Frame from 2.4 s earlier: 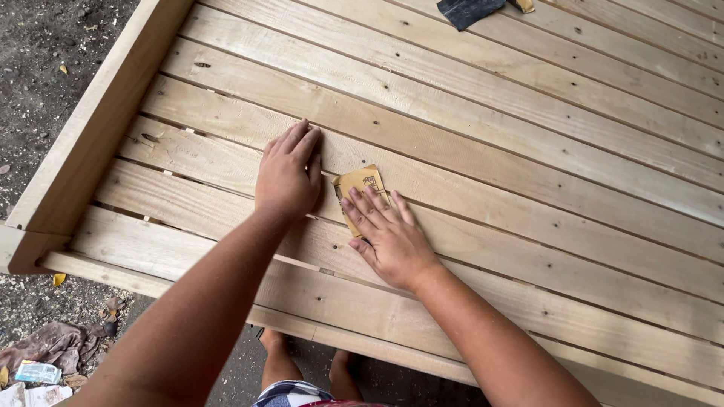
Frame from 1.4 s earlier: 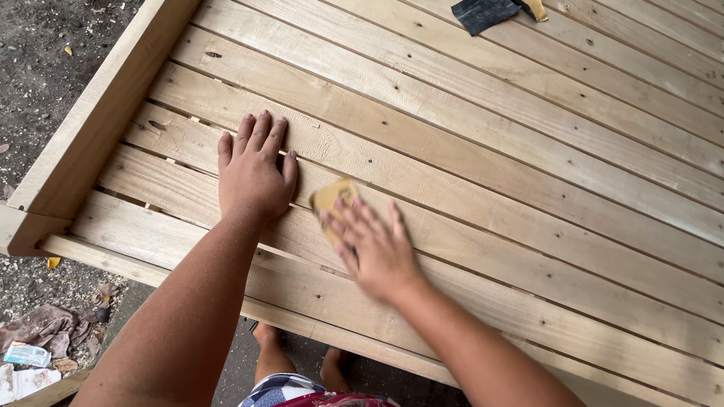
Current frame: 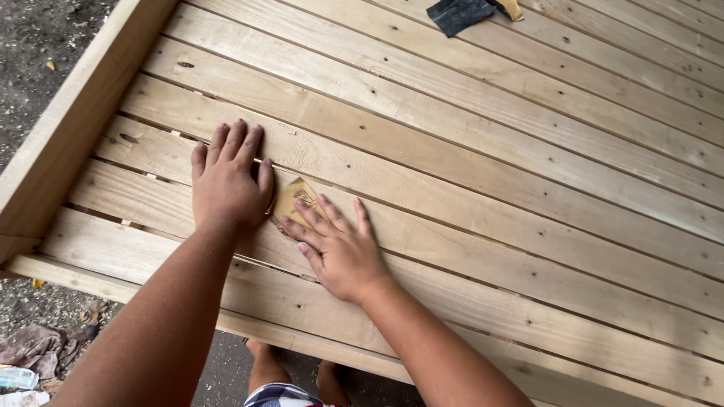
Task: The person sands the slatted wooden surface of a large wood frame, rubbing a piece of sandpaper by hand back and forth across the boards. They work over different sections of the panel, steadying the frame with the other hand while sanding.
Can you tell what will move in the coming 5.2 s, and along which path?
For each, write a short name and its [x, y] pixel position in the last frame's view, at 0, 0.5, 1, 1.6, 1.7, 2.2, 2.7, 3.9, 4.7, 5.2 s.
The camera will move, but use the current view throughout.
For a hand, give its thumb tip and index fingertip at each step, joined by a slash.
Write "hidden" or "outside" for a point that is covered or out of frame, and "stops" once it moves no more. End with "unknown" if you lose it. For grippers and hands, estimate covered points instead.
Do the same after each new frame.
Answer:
tan piece of sandpaper: [297, 207] [456, 209] [599, 273] [437, 240] [528, 289] [401, 217] [386, 216] [511, 266] [387, 239] [376, 237]
left hand: [268, 162]/[255, 124] [268, 161]/[256, 122] [274, 164]/[272, 120] [330, 134]/[341, 99] stops
right hand: [312, 246]/[297, 220] [430, 234]/[442, 201] [554, 266]/[577, 243] [401, 259]/[422, 237] [478, 275]/[508, 260] [367, 234]/[389, 214] [356, 236]/[383, 215] [465, 246]/[488, 242] [369, 257]/[384, 236] [354, 256]/[369, 236]

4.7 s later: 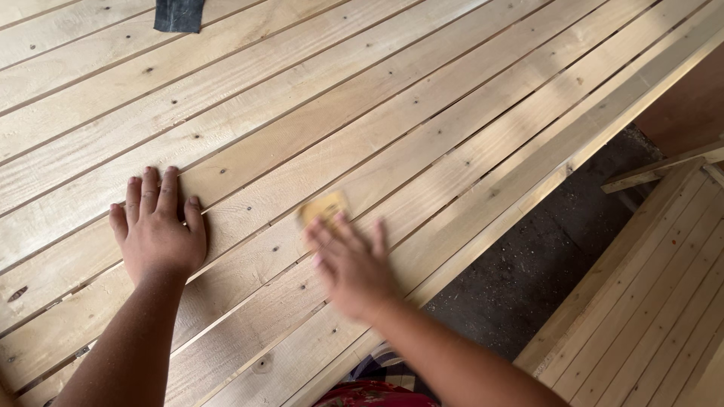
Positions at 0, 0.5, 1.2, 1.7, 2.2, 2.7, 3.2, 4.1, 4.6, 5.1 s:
tan piece of sandpaper: [325, 217] [316, 225] [336, 245] [313, 245] [337, 222] [328, 214] [319, 207] hidden hidden hidden
left hand: [191, 199]/[167, 166] [190, 199]/[167, 166] [190, 200]/[167, 167] [192, 200]/[168, 167] [190, 199]/[167, 166] [352, 235]/[334, 191] [356, 236]/[362, 194] [323, 266]/[334, 223] [356, 213]/[361, 175] [335, 185]/[336, 148]
right hand: [327, 243]/[321, 217] [318, 254]/[312, 229] [303, 285]/[321, 230] [286, 294]/[310, 236] [296, 272]/[329, 220] [451, 200]/[471, 179] [450, 204]/[466, 186] stops

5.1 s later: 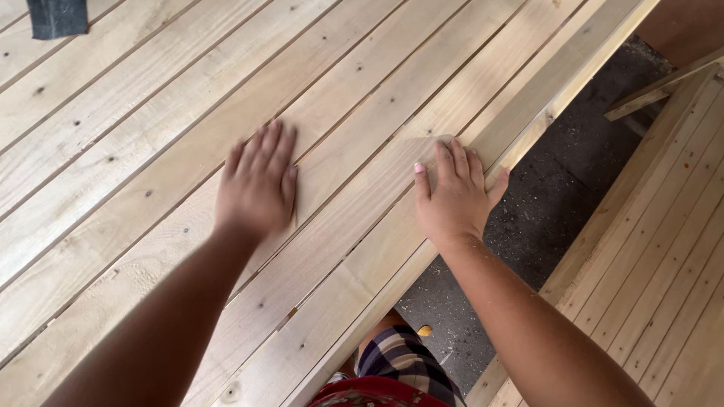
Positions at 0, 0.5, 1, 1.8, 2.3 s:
tan piece of sandpaper: hidden [277, 209] [280, 195] [290, 221] [275, 208]
left hand: [291, 175]/[286, 133] [295, 244]/[278, 203] [300, 223]/[293, 187] [303, 264]/[313, 228] [284, 248]/[298, 219]

